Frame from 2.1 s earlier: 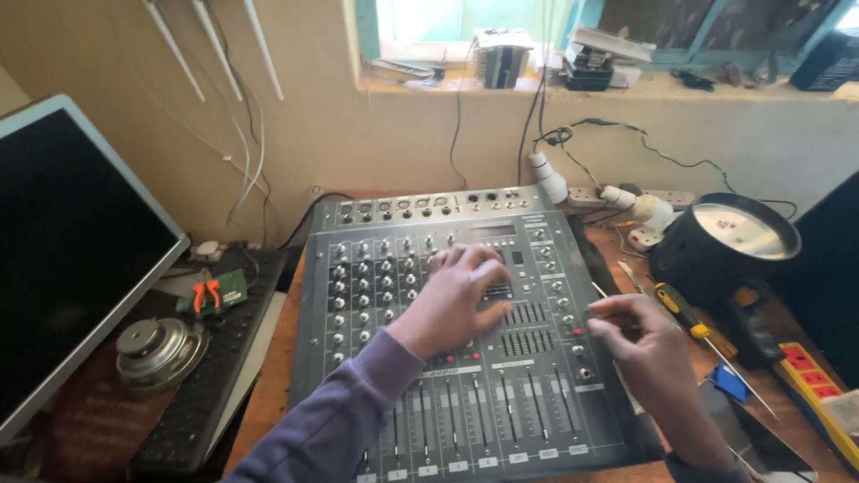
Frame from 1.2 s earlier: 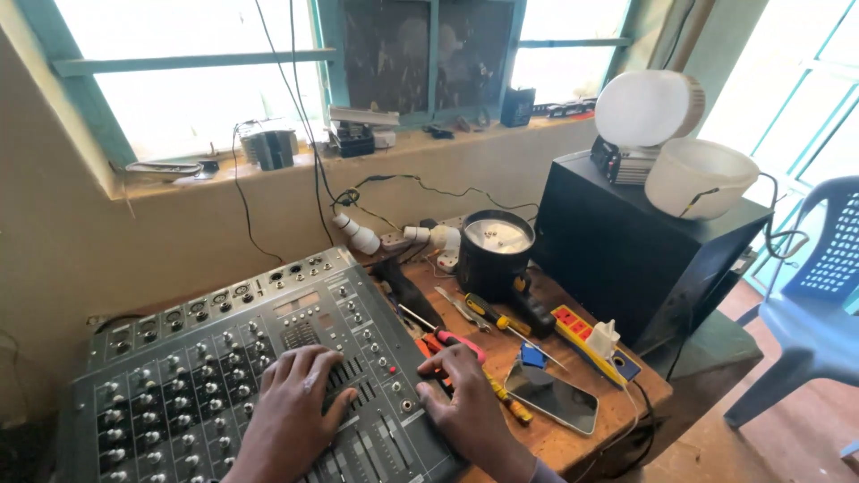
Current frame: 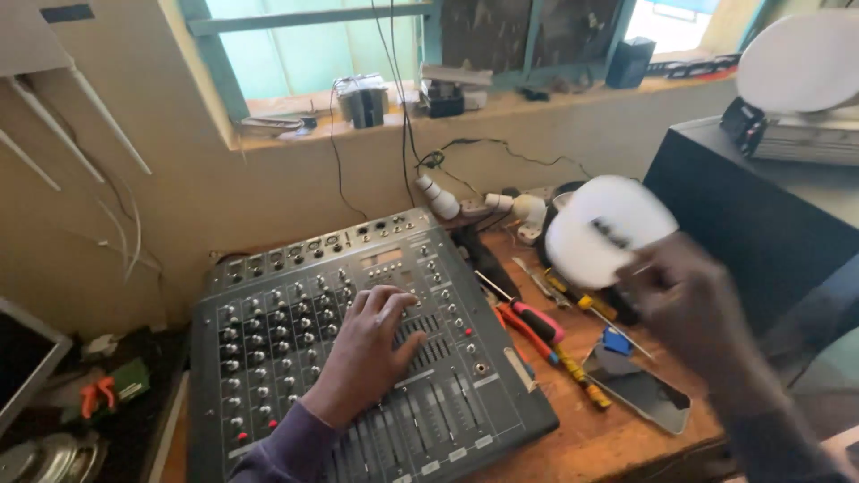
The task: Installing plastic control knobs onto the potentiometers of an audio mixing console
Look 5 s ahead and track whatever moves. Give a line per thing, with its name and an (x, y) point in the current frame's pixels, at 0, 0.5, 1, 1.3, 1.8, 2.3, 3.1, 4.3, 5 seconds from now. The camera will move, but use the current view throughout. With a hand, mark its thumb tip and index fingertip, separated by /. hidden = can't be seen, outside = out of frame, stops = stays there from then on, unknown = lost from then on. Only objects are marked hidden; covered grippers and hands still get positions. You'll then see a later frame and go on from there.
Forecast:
white plastic bowl of knobs: (611, 232) (543, 307) (560, 300) (549, 313) (545, 317) (543, 319) (576, 276) (572, 285) (532, 304)
dark grey audio mixing console: (360, 354) (360, 354) (360, 354) (360, 354) (360, 354) (360, 354) (335, 354) (323, 354) (323, 354)
left hand: (423, 336)/(416, 302) (417, 339)/(413, 308) (420, 340)/(414, 310) (434, 335)/(430, 304) (453, 339)/(451, 306) (457, 351)/(456, 313) (539, 431)/(520, 414) (536, 282)/(543, 246) (512, 283)/(516, 273)
right hand: (625, 276)/(628, 271) (548, 360)/(546, 355) (571, 346)/(560, 342) (562, 360)/(556, 354) (568, 322)/(552, 299) (551, 368)/(545, 367) (595, 325)/(581, 311) (632, 277)/(582, 259) (494, 329)/(499, 319)

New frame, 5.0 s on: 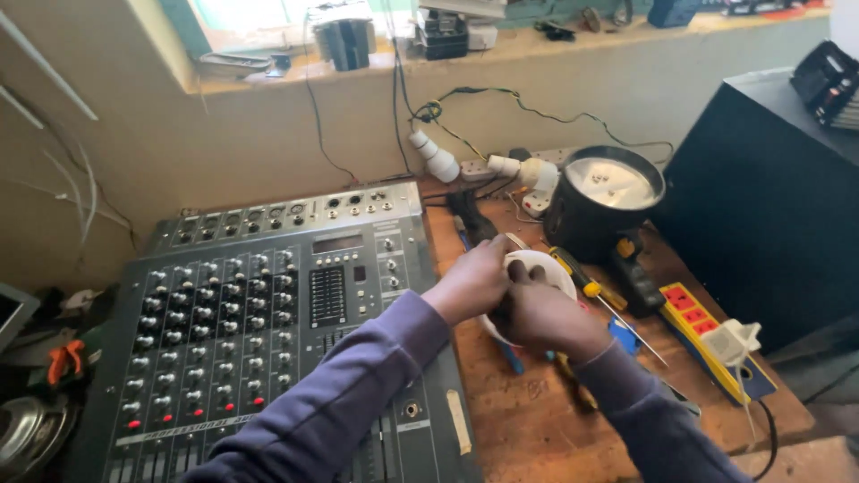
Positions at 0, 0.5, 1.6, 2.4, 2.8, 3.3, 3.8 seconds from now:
handful of black plastic knobs: hidden hidden (559, 246) (549, 270) (515, 271) (516, 267) (515, 275)
few black and yellow knobs: hidden hidden (570, 254) (566, 275) (555, 260) (557, 237) (564, 234)
left hand: (509, 269)/(515, 257) (503, 265)/(496, 263) (510, 269)/(503, 256) (554, 259)/(549, 247) (520, 227)/(530, 239) (512, 223)/(529, 243) (521, 255)/(536, 246)
right hand: (484, 319)/(491, 306) (509, 288)/(505, 279) (571, 258)/(553, 222) (563, 265)/(544, 237) (562, 256)/(548, 238) (556, 227)/(547, 196) (557, 244)/(551, 197)

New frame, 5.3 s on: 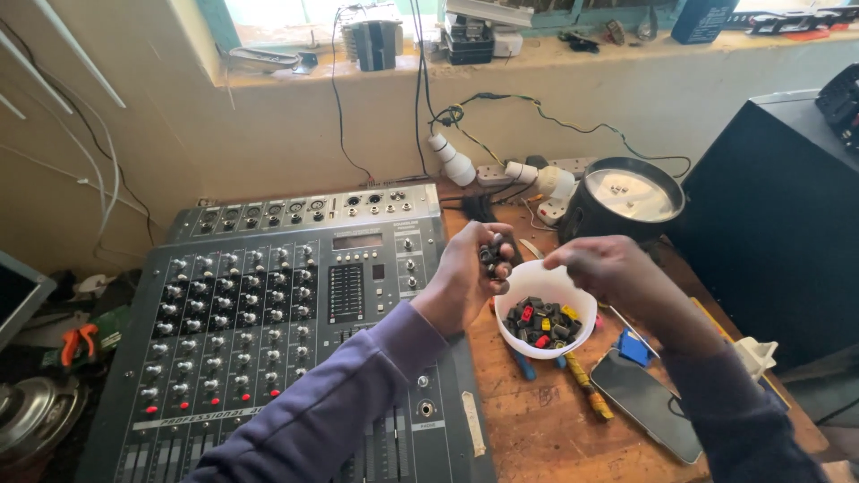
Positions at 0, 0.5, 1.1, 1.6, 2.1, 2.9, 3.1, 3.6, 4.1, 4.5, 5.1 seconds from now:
few black and yellow knobs: hidden hidden (554, 275) (458, 263) (152, 257) (152, 260) (138, 249) (171, 236) stops
left hand: (494, 236)/(507, 232) (503, 237)/(517, 247) (506, 249)/(513, 256) (330, 256)/(341, 249) (121, 292)/(127, 277) (129, 296)/(136, 293) (139, 291)/(138, 303) (144, 289)/(142, 307) (151, 286)/(144, 304) (139, 327)/(140, 315) (142, 313)/(144, 318)
right hand: (560, 257)/(543, 258) (509, 317)/(515, 307) (529, 280)/(519, 267) (443, 246)/(444, 242) (142, 256)/(148, 255) (142, 269)/(141, 259) (135, 250)/(139, 239) (146, 231)/(160, 234) (144, 246)/(146, 238) stops

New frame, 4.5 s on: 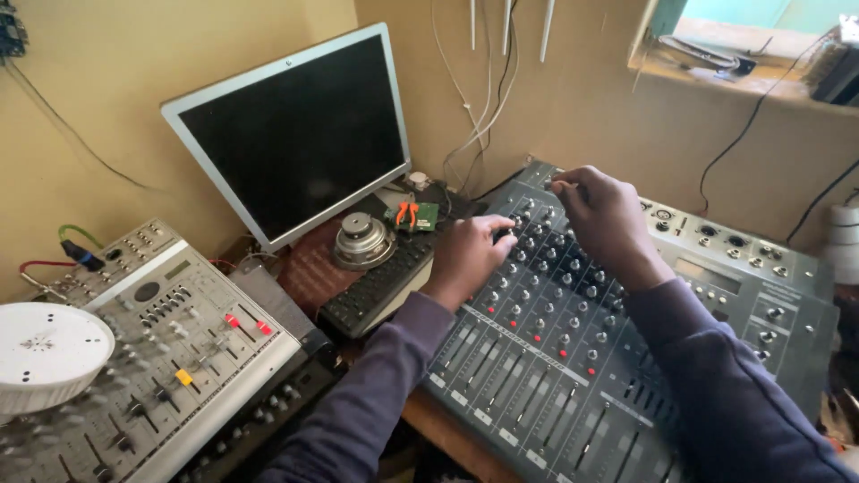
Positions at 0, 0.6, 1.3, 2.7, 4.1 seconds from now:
left hand: (509, 238)/(511, 230) (517, 230)/(512, 233) (507, 249)/(497, 252) (503, 254)/(486, 262) (493, 277)/(473, 280)

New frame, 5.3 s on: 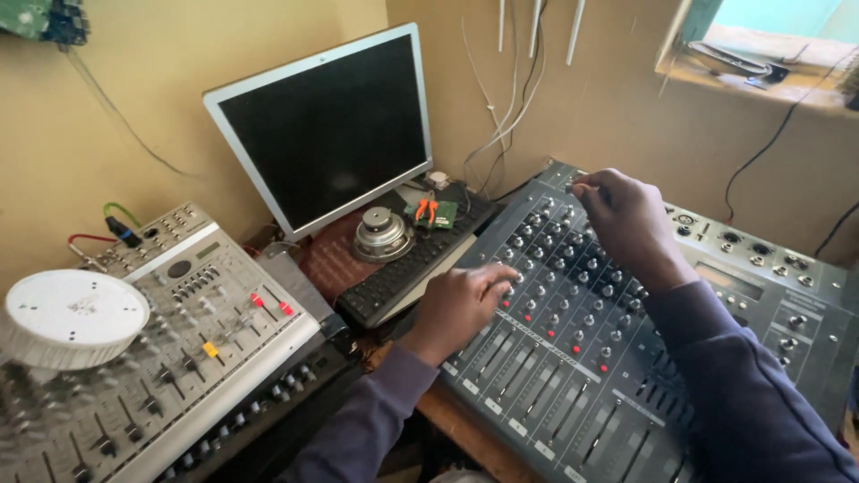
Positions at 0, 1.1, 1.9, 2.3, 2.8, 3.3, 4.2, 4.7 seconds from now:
left hand: (505, 287)/(512, 279) (520, 292)/(508, 294) (527, 281)/(524, 279) (531, 278)/(512, 283) (535, 262)/(521, 263) (533, 264)/(522, 267) (548, 245)/(539, 236) (555, 234)/(543, 237)

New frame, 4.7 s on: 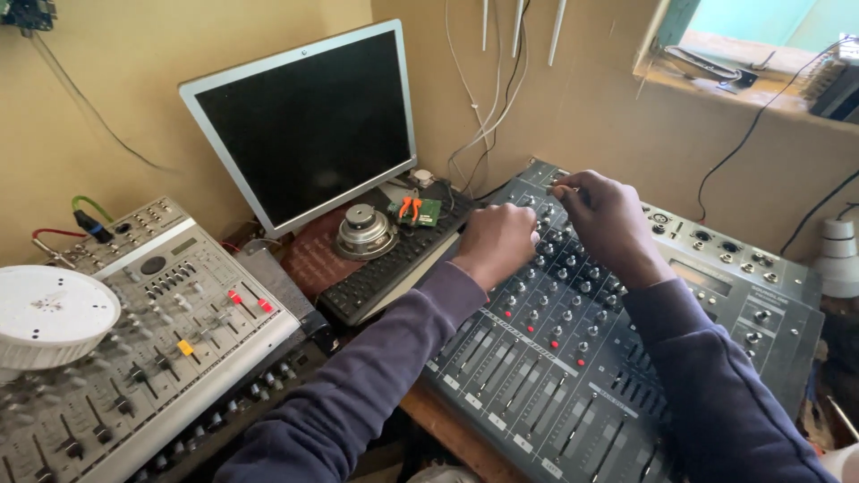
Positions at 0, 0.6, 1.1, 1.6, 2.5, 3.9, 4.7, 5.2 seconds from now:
few black and yellow knobs: (577, 193) (578, 193) (577, 193) (586, 189) (599, 187) stops
left hand: (534, 231)/(522, 234) (536, 234)/(525, 237) (543, 219)/(529, 220) (545, 224)/(531, 209) (565, 236)/(554, 235) (560, 248)/(546, 246) (557, 245)/(542, 244) (552, 259)/(534, 258)
right hand: (556, 186)/(556, 179) (559, 189)/(559, 180) (558, 187)/(556, 180) (570, 178)/(570, 176) (582, 176)/(582, 172) (587, 177)/(588, 171) (584, 179)/(583, 175) (582, 183)/(583, 179)

